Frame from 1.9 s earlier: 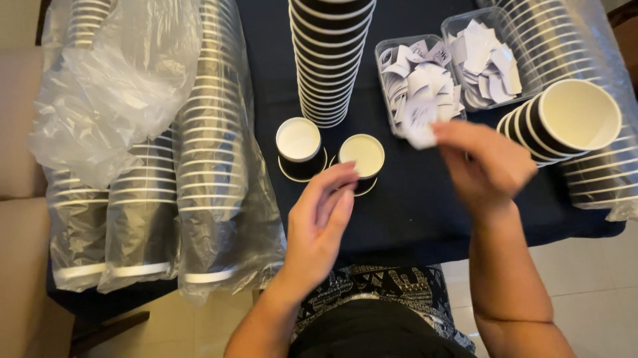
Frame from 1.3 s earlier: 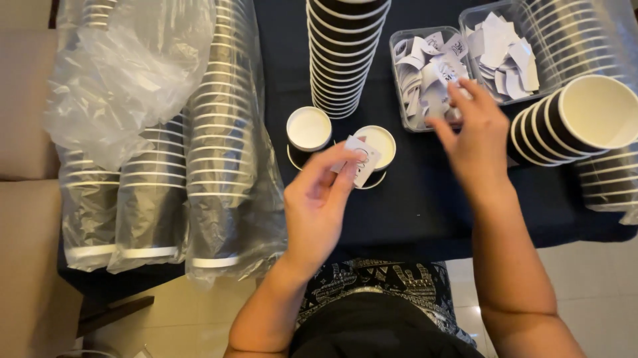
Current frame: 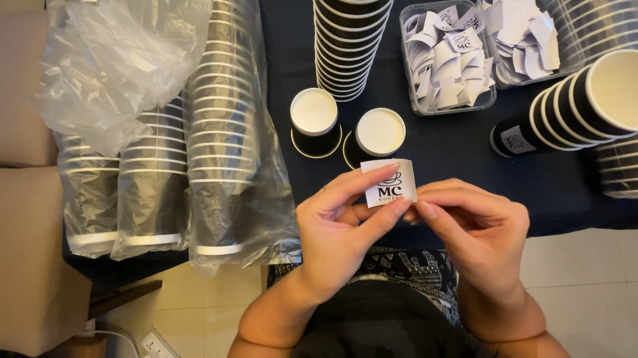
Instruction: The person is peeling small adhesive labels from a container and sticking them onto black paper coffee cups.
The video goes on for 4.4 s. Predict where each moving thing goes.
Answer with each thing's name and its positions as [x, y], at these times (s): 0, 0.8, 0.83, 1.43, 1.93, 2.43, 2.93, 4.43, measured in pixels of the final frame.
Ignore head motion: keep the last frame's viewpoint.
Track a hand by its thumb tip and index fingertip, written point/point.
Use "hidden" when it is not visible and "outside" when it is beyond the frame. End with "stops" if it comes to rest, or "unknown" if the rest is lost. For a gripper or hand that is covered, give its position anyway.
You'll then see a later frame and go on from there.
black paper cup: [375, 139] [375, 139] [375, 139] [375, 139] [375, 139] [375, 139] [393, 165] [388, 188]
white MC Coffee label: [389, 183] [414, 183] [412, 179] [416, 139] [432, 152] [459, 117] [388, 256] [402, 205]
left hand: [401, 207]/[391, 171] [408, 198]/[406, 193] [406, 194]/[404, 190] [395, 163]/[386, 160] [424, 178]/[407, 169] [377, 179]/[348, 150] [347, 172]/[391, 178] [379, 207]/[381, 164]
right hand: [417, 206]/[413, 206] [429, 208]/[424, 207] [432, 205]/[427, 205] [603, 13]/[594, 20] [562, 179]/[547, 169] [431, 143]/[462, 118] [391, 240]/[390, 243] [411, 197]/[424, 211]

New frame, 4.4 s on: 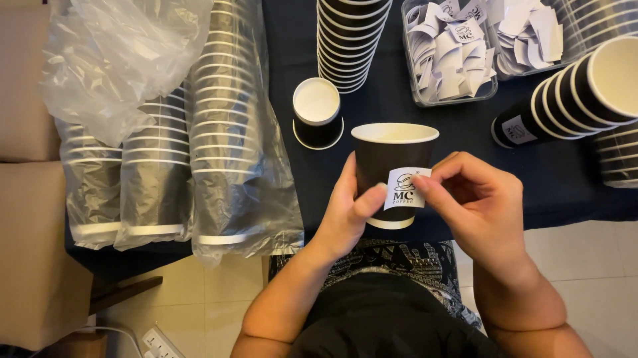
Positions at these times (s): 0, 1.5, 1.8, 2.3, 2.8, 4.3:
black paper cup: [393, 173] [402, 189] [412, 191] outside [621, 79] [621, 79]
white MC Coffee label: [407, 188] [417, 201] [426, 210] hidden hidden hidden
white MC Coffee label: [466, 32] [466, 32] [466, 32] [466, 32] [466, 32] [384, 138]
left hand: [384, 189]/[385, 150] [381, 183]/[388, 164] [384, 188]/[395, 159] [398, 177]/[394, 133] [415, 162]/[418, 128] [383, 179]/[383, 143]
right hand: [416, 179]/[429, 193] [397, 184]/[447, 200] [416, 203]/[478, 140] outside outside [403, 150]/[393, 130]

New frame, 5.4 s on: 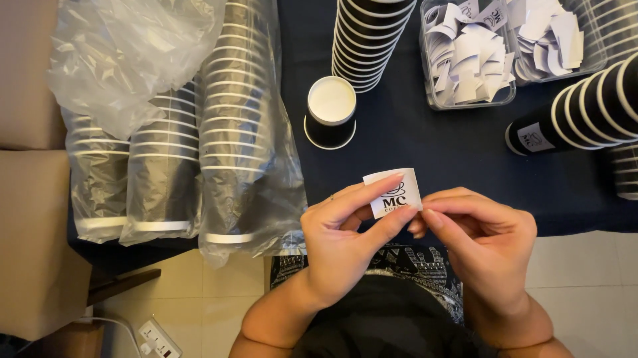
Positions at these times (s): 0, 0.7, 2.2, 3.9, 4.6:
white MC Coffee label: [394, 194] [399, 198] [407, 195] [438, 173] [396, 110]
left hand: [409, 213]/[396, 181] [416, 220]/[403, 185] [423, 223]/[417, 191] [426, 196]/[420, 188] [331, 214]/[332, 191]
right hand: [425, 215]/[424, 212] [433, 221]/[430, 217] [437, 219]/[436, 218] outside [383, 156]/[417, 113]

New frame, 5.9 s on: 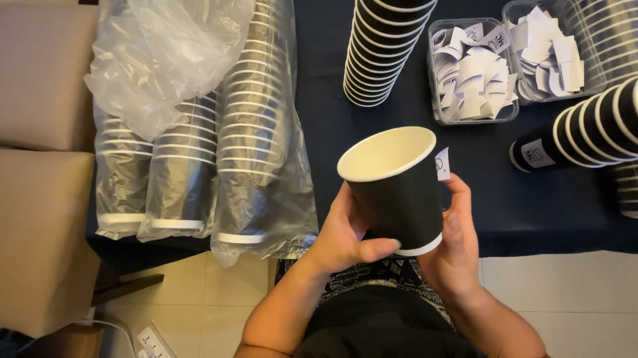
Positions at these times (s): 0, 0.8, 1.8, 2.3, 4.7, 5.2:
black paper cup: [396, 191] [395, 187] [396, 194] [393, 193] hidden outside
white MC Coffee label: [443, 164] [412, 206] [404, 197] [402, 195] hidden hidden
left hand: [402, 251]/[386, 170] [387, 204]/[378, 150] [388, 195]/[387, 163] [374, 186]/[383, 163] [413, 67]/[358, 2] outside
right hand: [454, 219]/[444, 176] [421, 194]/[431, 200] [398, 203]/[436, 226] [406, 184]/[441, 214] [571, 75]/outside unknown

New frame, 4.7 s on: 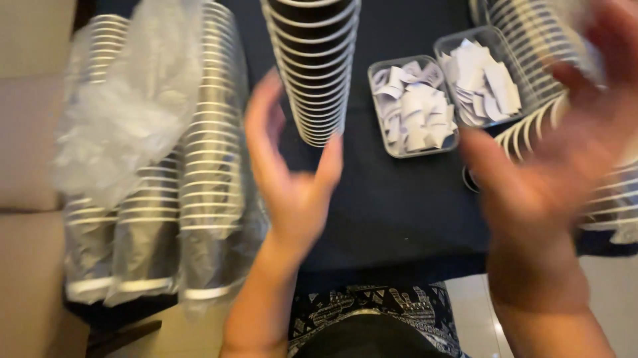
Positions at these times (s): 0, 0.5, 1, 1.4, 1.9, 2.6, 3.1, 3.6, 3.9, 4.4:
black paper cup: hidden hidden [412, 164] [306, 190] [321, 181] stops
white MC Coffee label: hidden hidden hidden hidden [419, 100] [421, 106] [302, 165] [340, 153] [342, 150] [355, 126]
left hand: [336, 133]/[274, 85] [349, 4]/outside [378, 243]/[318, 147] [344, 213]/[290, 165] [343, 222]/[295, 159] [315, 199]/[312, 177] [321, 150]/[330, 136] [336, 162]/[343, 162] [330, 157]/[340, 154] [355, 138]/[349, 117]

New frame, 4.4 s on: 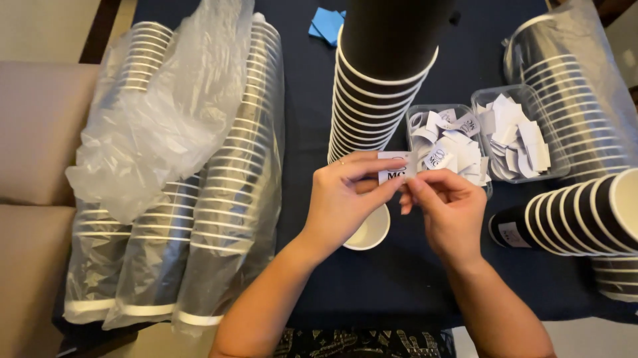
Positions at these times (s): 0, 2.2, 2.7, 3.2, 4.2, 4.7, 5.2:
black paper cup: [367, 227] [367, 227] [367, 227] [367, 227] [383, 258] [377, 265] [378, 266]
white MC Coffee label: [397, 168] [376, 241] [403, 262] [440, 206] [495, 215] [396, 278] [387, 272]
left hand: [401, 183]/[398, 161] [361, 268]/[342, 258] [396, 291]/[375, 285] [360, 258]/[314, 191] [379, 272]/[374, 227] [347, 266]/[365, 228] [374, 267]/[366, 229]
right hand: [411, 181]/[411, 179] [610, 112]/[604, 121] [461, 308]/[463, 266] [440, 230]/[447, 216] [427, 267]/[489, 230] [401, 269]/[412, 282] [393, 267]/[405, 276]

